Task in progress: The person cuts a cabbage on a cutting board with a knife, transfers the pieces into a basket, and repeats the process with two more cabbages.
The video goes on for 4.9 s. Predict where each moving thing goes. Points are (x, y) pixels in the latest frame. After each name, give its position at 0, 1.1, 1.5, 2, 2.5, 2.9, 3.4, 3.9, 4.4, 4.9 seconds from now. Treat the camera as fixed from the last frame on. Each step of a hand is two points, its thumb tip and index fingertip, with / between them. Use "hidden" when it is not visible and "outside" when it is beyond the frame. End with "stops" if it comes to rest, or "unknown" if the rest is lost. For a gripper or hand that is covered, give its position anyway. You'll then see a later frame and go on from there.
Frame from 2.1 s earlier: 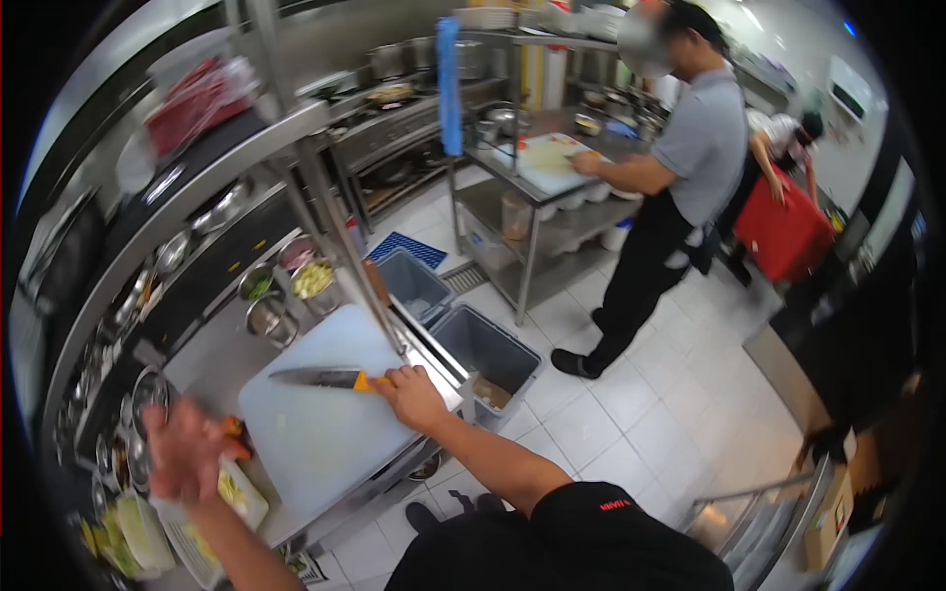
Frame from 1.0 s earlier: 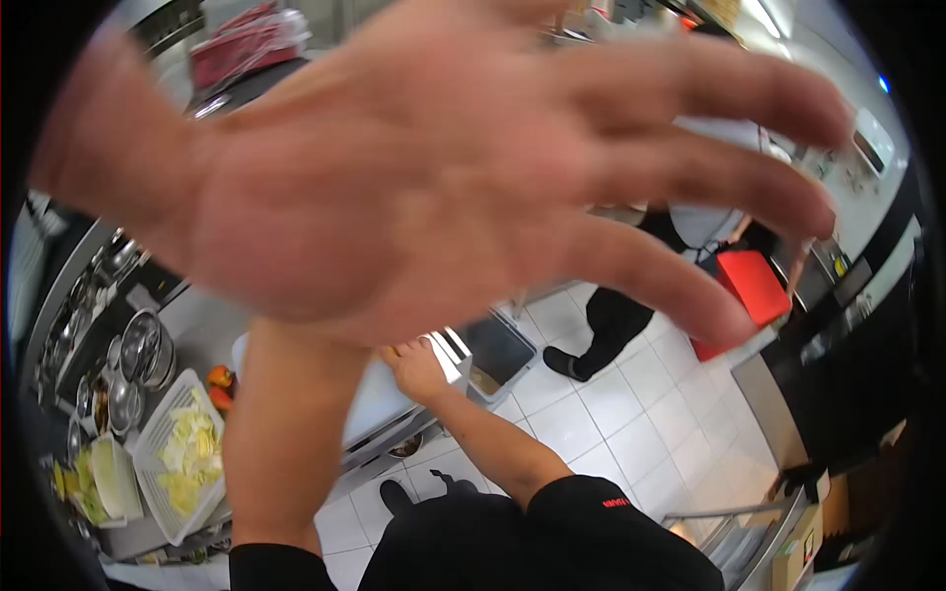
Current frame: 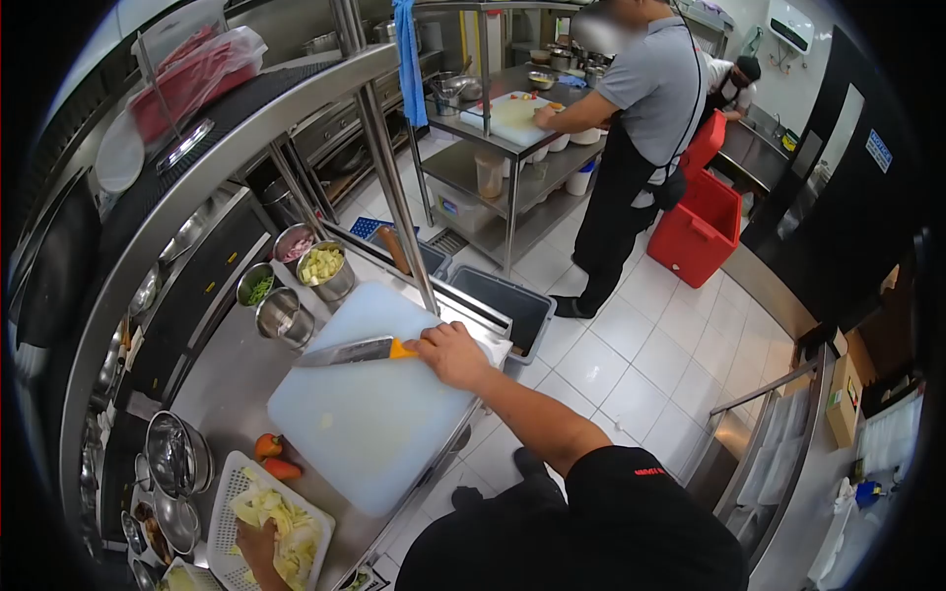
white plastic basket of chopped cabbage: (272, 529) (268, 514) (267, 513) (270, 512) (258, 531) (260, 539) (255, 543) (254, 556) (260, 544) (260, 544)
napa cabbage (whole, then its green-backed half): (185, 579) (185, 579) (185, 579) (185, 579) (185, 579) (185, 579) (185, 579) (185, 579) outside outside
left hand: (272, 524)/(241, 512) (258, 545)/(237, 535) (264, 541)/(245, 533) (305, 543)/(270, 517) (286, 539)/(265, 510) (301, 557)/(279, 546) (234, 573)/(213, 566) (217, 579)/(197, 567) outside outside
right hand: (431, 354)/(409, 345) (432, 353)/(410, 344) (431, 354)/(410, 344) (430, 355)/(409, 345) (430, 350)/(418, 344) (424, 348)/(400, 337) (340, 412)/(322, 398) (248, 504)/(244, 500) (255, 544)/(241, 537) outside

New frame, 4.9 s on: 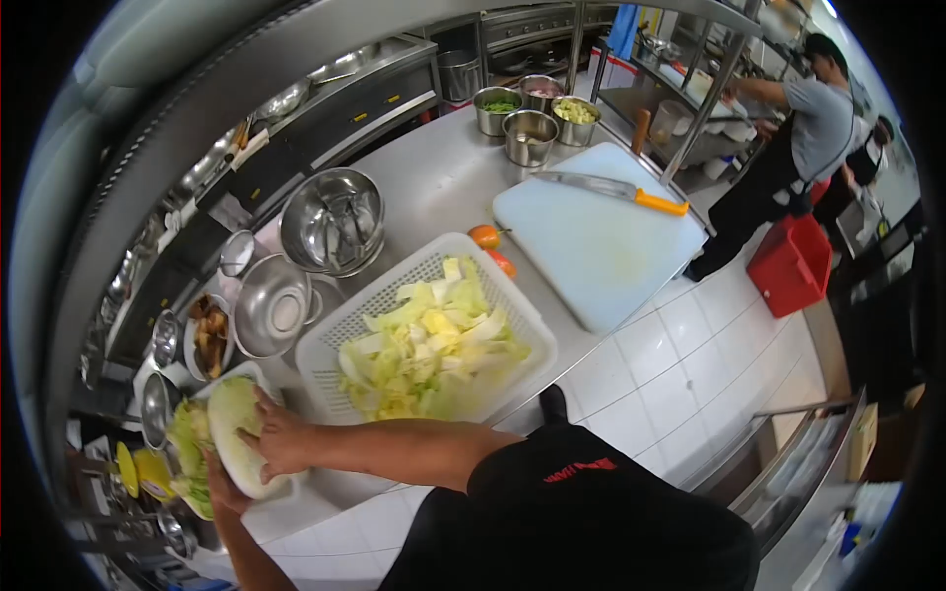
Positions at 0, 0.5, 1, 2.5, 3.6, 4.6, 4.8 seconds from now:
knife with orange handle: (610, 188) (610, 188) (610, 188) (659, 198) (640, 195) (649, 218) (647, 192)
napa cabbage (whole, then its green-backed half): (241, 433) (234, 431) (313, 339) (606, 210) (596, 216) (616, 175) (616, 175)
napa cabbage half with yellow cut face: hidden hidden hidden hidden hidden (592, 243) (568, 256)
left hand: (205, 448)/(237, 436) (200, 450)/(222, 431) (265, 421)/(287, 351) (632, 212)/(583, 208) (624, 203)/(607, 189) (613, 256)/(572, 254) (587, 270)/(558, 267)
right hand: (271, 484)/(240, 431) (241, 490)/(224, 414) (456, 466)/(433, 311) (703, 219)/(697, 213) (686, 206)/(690, 202) (696, 226)/(697, 222) (691, 204)/(693, 204)

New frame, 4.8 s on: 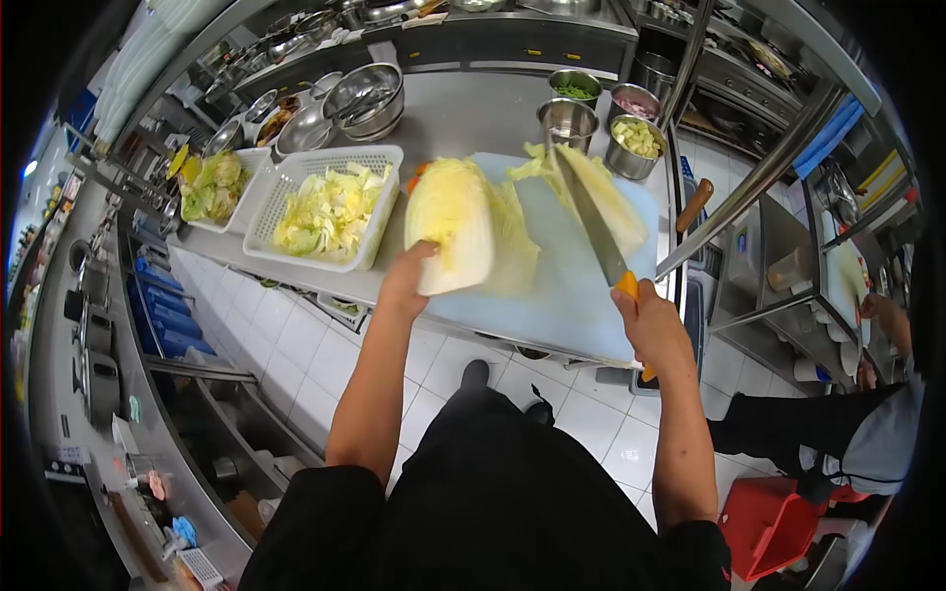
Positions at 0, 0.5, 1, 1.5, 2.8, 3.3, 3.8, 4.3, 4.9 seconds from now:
knife with orange handle: (605, 248) (640, 246) (632, 253) (659, 308) (551, 244) (585, 292) (536, 274) (647, 275) (662, 323)
napa cabbage (whole, then its green-backed half): (603, 204) (603, 204) (603, 204) (509, 229) (488, 281) (465, 278) (455, 287) (456, 232) (446, 229)
napa cabbage half with yellow cut face: (449, 225) (458, 120) (444, 123) stops
large loose cabbage leaf: (511, 244) (511, 244) (511, 244) (511, 244) (511, 244) (511, 244) (511, 244) (511, 244) (570, 227)
left hand: (436, 241)/(436, 227) (450, 116)/(440, 110) (524, 216)/(512, 209) (498, 206)/(502, 203) (506, 285)/(502, 233) (462, 259)/(464, 240) (445, 261)/(449, 251) (454, 202)/(447, 183) (613, 287)/(620, 271)
right hand: (618, 292)/(636, 303) (657, 295)/(674, 309) (651, 300)/(660, 312) (656, 361)/(659, 367) (567, 315)/(573, 286) (570, 328)/(584, 303) (547, 326)/(560, 315) (642, 331)/(656, 320) (643, 367)/(656, 358)

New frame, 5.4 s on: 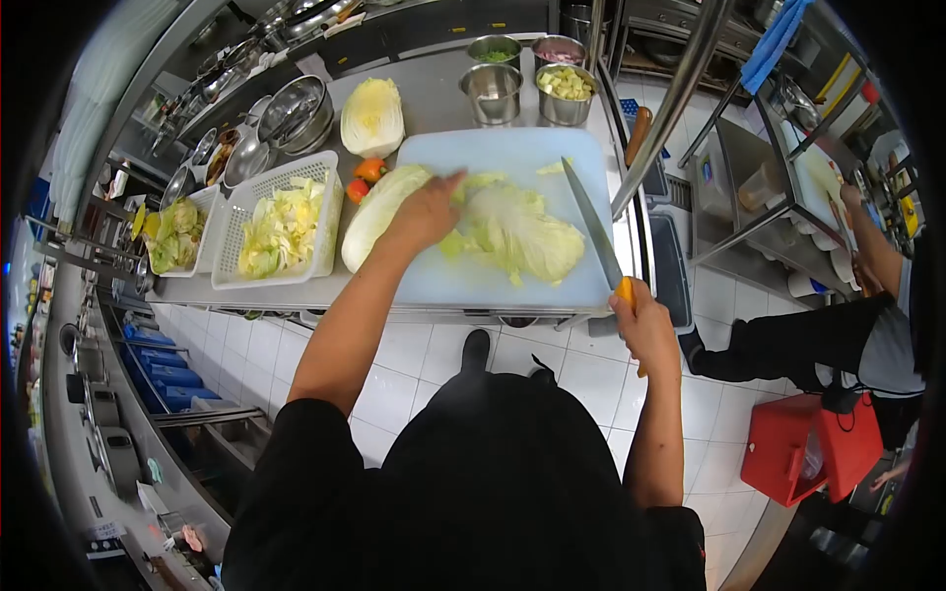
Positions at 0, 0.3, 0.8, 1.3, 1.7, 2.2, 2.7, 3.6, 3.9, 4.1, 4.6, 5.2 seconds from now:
knife with orange handle: (605, 254) (616, 270) (512, 318) (623, 289) (554, 282) (581, 224) (581, 289) (706, 287) (691, 314) (611, 323) (582, 247) (595, 266)
large loose cabbage leaf: (517, 229) (532, 243) (502, 111) (509, 215) (470, 253) (399, 198) (399, 198) (399, 198) (399, 198) (416, 184) (491, 187) (481, 211)
bunch of green cabbage trimmings: (543, 234) (543, 234) (543, 234) (543, 234) (543, 234) (543, 234) (548, 267) (717, 247) hidden hidden hidden hidden
left hand: (457, 206)/(465, 167) (488, 229)/(521, 200) (472, 107)/(485, 126) (476, 234)/(483, 189) (447, 270)/(454, 232) (508, 226)/(475, 177) (575, 247)/(556, 191) (722, 241)/(710, 204) (670, 251)/(678, 210) (441, 206)/(414, 149) (451, 209)/(454, 168) (463, 220)/(461, 196)
right hand: (618, 300)/(627, 288) (627, 314)/(638, 301) (552, 359)/(564, 347) (625, 349)/(639, 335) (575, 337)/(592, 321) (596, 274)/(607, 247) (581, 330)/(596, 306) (680, 331)/(714, 309) (680, 367)/(698, 339) (625, 390)/(640, 347) (595, 299)/(604, 263) (601, 337)/(619, 297)

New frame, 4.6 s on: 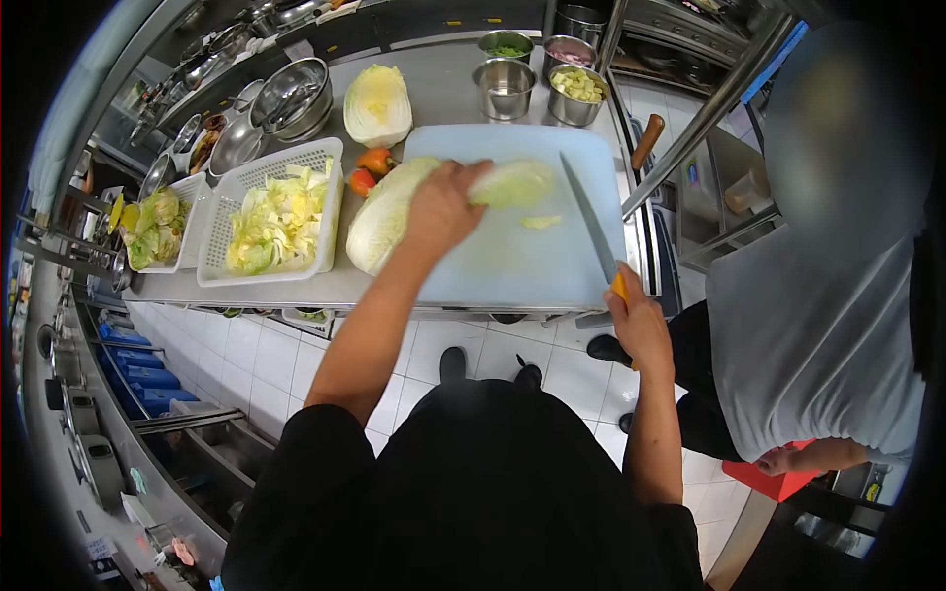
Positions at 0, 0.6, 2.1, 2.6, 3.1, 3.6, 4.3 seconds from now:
knife with orange handle: (602, 248) (617, 267) (539, 240) (520, 230) (598, 245) (593, 236) (513, 230)
large loose cabbage leaf: (510, 185) (502, 209) (529, 235) (521, 234) (531, 232) (544, 233) (535, 226)
left hand: (474, 205)/(479, 163) (489, 218)/(483, 193) (492, 258)/(489, 240) (487, 258)/(481, 242) (497, 258)/(490, 216) (520, 230)/(516, 193) (466, 253)/(461, 235)
right hand: (614, 299)/(622, 264) (621, 336)/(638, 298) (552, 279)/(568, 271) (526, 284)/(544, 279) (601, 286)/(616, 276) (595, 288)/(607, 279) (527, 285)/(544, 270)

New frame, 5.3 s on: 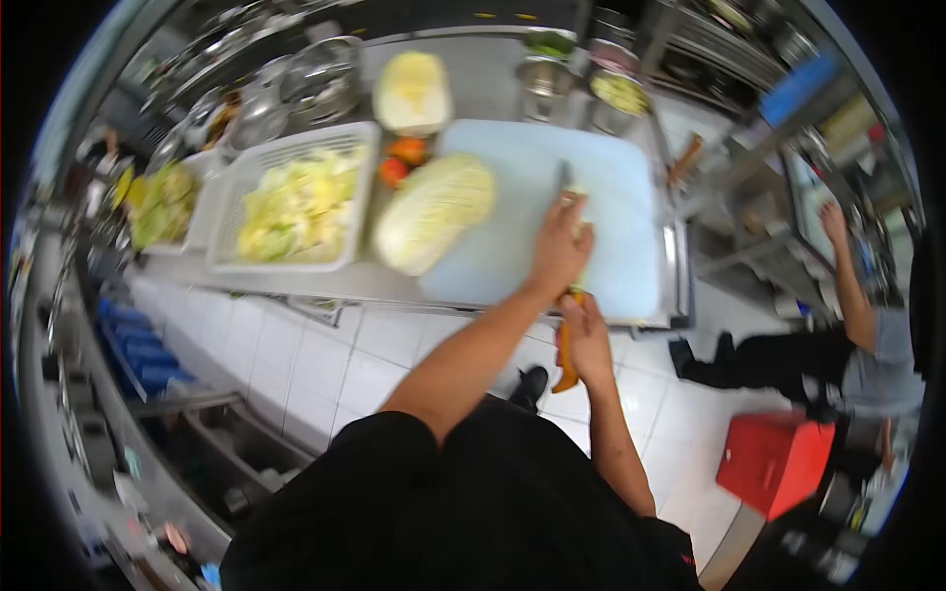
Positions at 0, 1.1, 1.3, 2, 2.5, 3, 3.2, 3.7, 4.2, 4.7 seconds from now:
knife with orange handle: (568, 281) (634, 273) (630, 257) (590, 238) (592, 239) (578, 218) (565, 231) (556, 227) (575, 258) (550, 213)
napa cabbage (whole, then its green-backed half): hidden (503, 232) (528, 227) (522, 233) (519, 232) (515, 229) (512, 232) (514, 226) (522, 226) (520, 221)
left hand: (590, 228)/(584, 197) (507, 266)/(527, 180) (538, 258)/(550, 179) (563, 215)/(562, 195) (547, 214)/(547, 195) (531, 214)/(532, 189) (528, 218)/(530, 195) (516, 229)/(515, 195) (532, 223)/(535, 194) (513, 219)/(512, 193)
right hand: (574, 296)/(567, 305) (646, 317)/(652, 300) (637, 299)/(646, 292) (601, 281)/(618, 280) (603, 291)/(625, 293) (582, 264)/(603, 264) (580, 288)/(603, 287) (564, 268)/(584, 266) (579, 313)/(606, 311) (558, 268)/(583, 266)

